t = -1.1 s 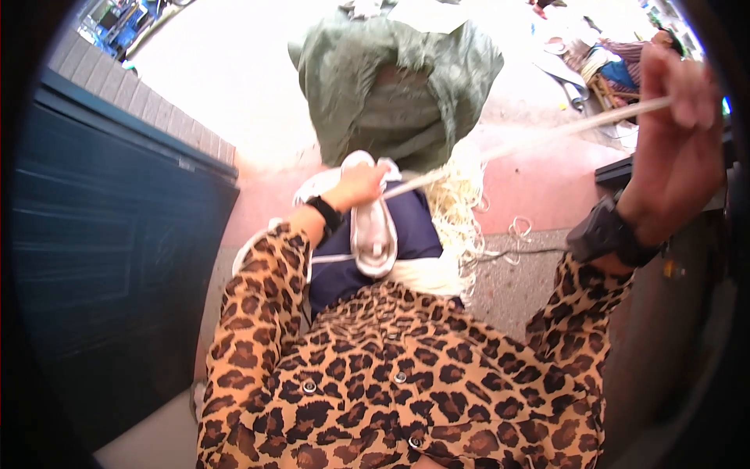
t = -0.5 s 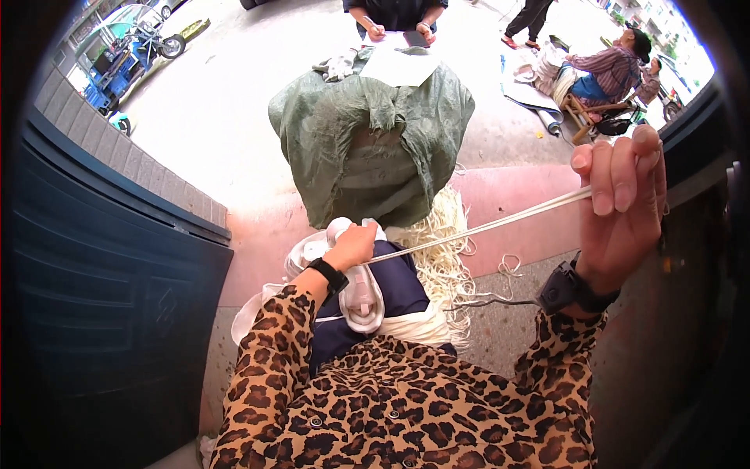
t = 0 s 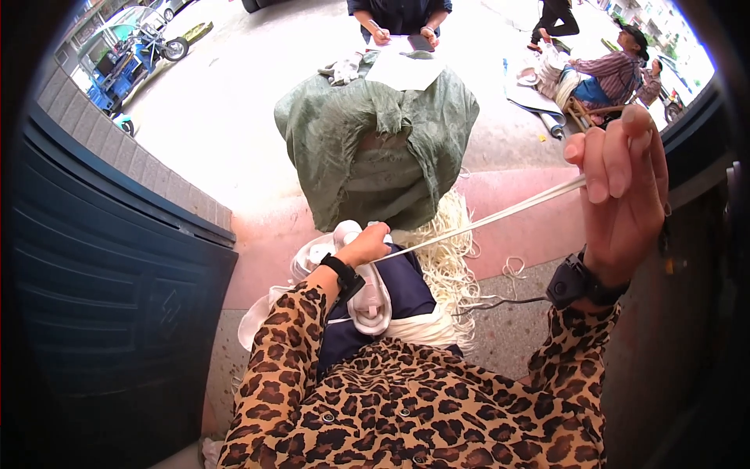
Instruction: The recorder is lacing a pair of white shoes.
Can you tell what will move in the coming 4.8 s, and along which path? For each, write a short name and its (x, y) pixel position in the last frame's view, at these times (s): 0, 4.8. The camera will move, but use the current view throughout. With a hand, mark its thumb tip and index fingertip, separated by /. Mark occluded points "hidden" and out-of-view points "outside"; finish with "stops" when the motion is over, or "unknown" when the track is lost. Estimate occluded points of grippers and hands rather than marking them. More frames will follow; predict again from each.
cream flat shoelace: (480, 223) (461, 213)
left hand: (387, 248)/(388, 233) (342, 253)/(342, 243)

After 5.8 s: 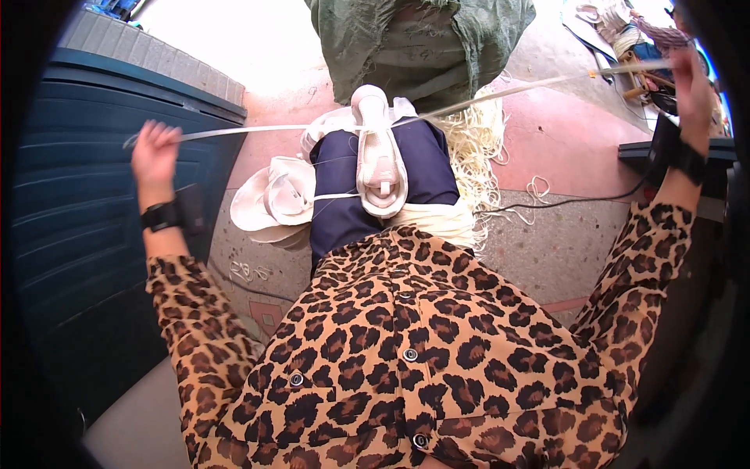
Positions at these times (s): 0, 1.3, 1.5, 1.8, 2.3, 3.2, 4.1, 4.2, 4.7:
cream flat shoelace: (404, 120) (372, 134) (372, 133) (372, 133) (385, 131) hidden (409, 96) (425, 94) (389, 126)
left hand: (150, 132)/(147, 147) (352, 143)/(350, 142) (359, 141)/(353, 144) (359, 154)/(350, 153) (378, 132)/(372, 125) (374, 109)/(374, 100) (343, 121)/(348, 111) (361, 127)/(365, 121) (254, 65)/(261, 79)
right hand: (686, 70)/(679, 62) (393, 138)/(396, 135) (395, 136)/(400, 135) (391, 144)/(401, 143) (394, 142)/(393, 139) unknown

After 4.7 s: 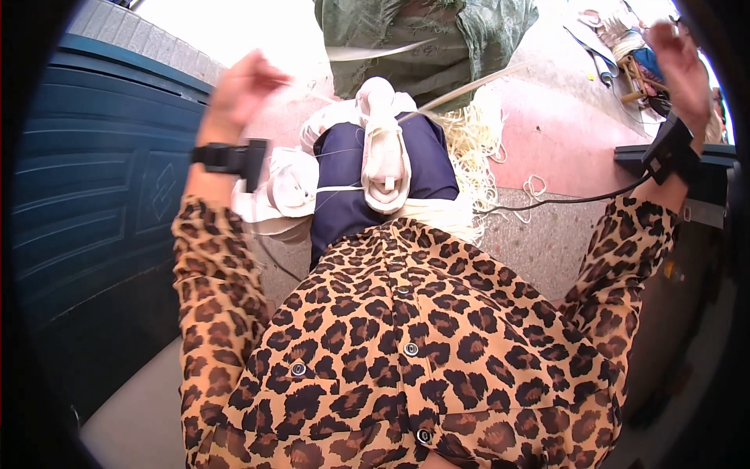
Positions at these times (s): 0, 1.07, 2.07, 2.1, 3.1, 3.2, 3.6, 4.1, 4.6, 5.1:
cream flat shoelace: (398, 118) (377, 134) (391, 132) (391, 132) (388, 133) (392, 131) (383, 132) (380, 133) (385, 136) (382, 126)
left hand: (260, 53)/(267, 67) (350, 152)/(352, 159) (369, 138)/(367, 142) (370, 138)/(368, 143) (371, 140)/(370, 137) (387, 116)/(386, 114) (379, 146)/(374, 147) (367, 148)/(362, 148) (378, 149)/(376, 146) (374, 143)/(376, 123)

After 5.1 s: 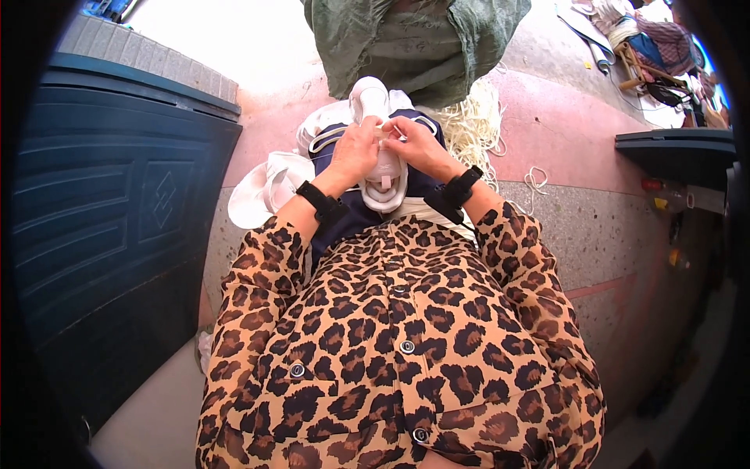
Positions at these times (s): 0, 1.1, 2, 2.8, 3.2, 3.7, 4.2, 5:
cream flat shoelace: (380, 127) (378, 133) (378, 132) (348, 142) (348, 145) (364, 144) (392, 143) (366, 142)
left hand: (372, 144)/(374, 124) (376, 170)/(381, 161) (367, 145)/(372, 128) (175, 126)/(180, 122) (154, 136)/(154, 124) (332, 134)/(329, 116) (326, 121)/(321, 126) (186, 100)/(190, 96)
right hand: (388, 141)/(387, 130) (394, 150)/(396, 151) (394, 143)/(387, 133) (400, 134)/(393, 124) (402, 114)/(398, 108) (395, 152)/(401, 145) (569, 149)/(555, 147) (439, 163)/(431, 158)

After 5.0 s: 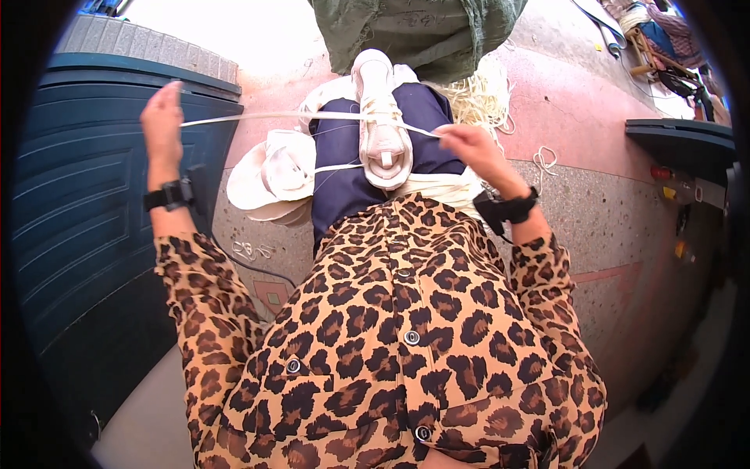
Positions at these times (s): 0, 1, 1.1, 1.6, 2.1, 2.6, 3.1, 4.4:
cream flat shoelace: (366, 117) (379, 114) (377, 114) (383, 112) (400, 102) (444, 99) (367, 117) (393, 78)
left hand: (175, 85)/(180, 80) (363, 127)/(356, 130) (362, 128)/(353, 131) (362, 118)/(356, 119) (400, 108)/(398, 102) (415, 105)/(408, 99) (353, 123)/(354, 104) (410, 154)/(429, 128)
right hand: (444, 138)/(435, 134) (405, 124)/(407, 120) (407, 124)/(412, 118) (411, 129)/(412, 125) (410, 130)/(408, 127) (554, 43)/(545, 27) (385, 123)/(383, 129) (453, 52)/(419, 53)

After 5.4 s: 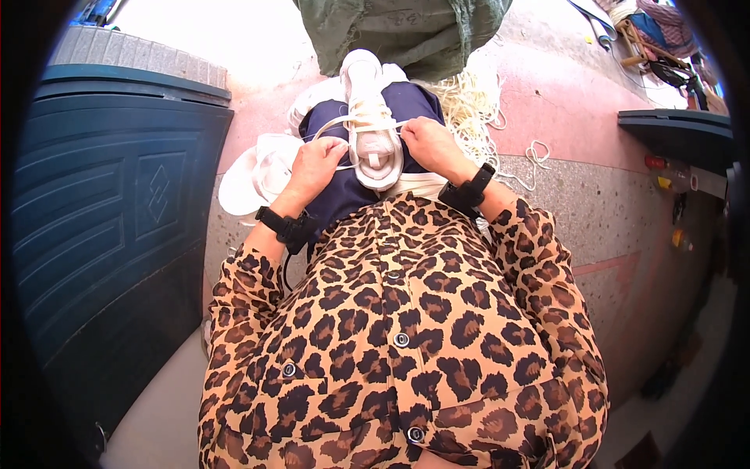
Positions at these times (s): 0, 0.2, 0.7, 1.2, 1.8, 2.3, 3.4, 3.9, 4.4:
white sneaker upper: (258, 174) (258, 174) (258, 174) (258, 174) (258, 174) (258, 174) (258, 174) (222, 175) (250, 145)
left hand: (342, 144)/(343, 146) (337, 145)/(336, 147) (355, 142)/(347, 146) (349, 141)/(350, 134) (364, 150)/(361, 148) (355, 155)/(352, 153) (273, 158)/(251, 141) (220, 132)/(224, 124) (272, 150)/(274, 148)
right hand: (406, 135)/(407, 136) (402, 141)/(399, 139) (399, 136)/(406, 133) (404, 134)/(411, 132) (401, 143)/(402, 143) (405, 145)/(405, 145) (433, 86)/(427, 79) (325, 168)/(324, 152) (292, 161)/(299, 151)

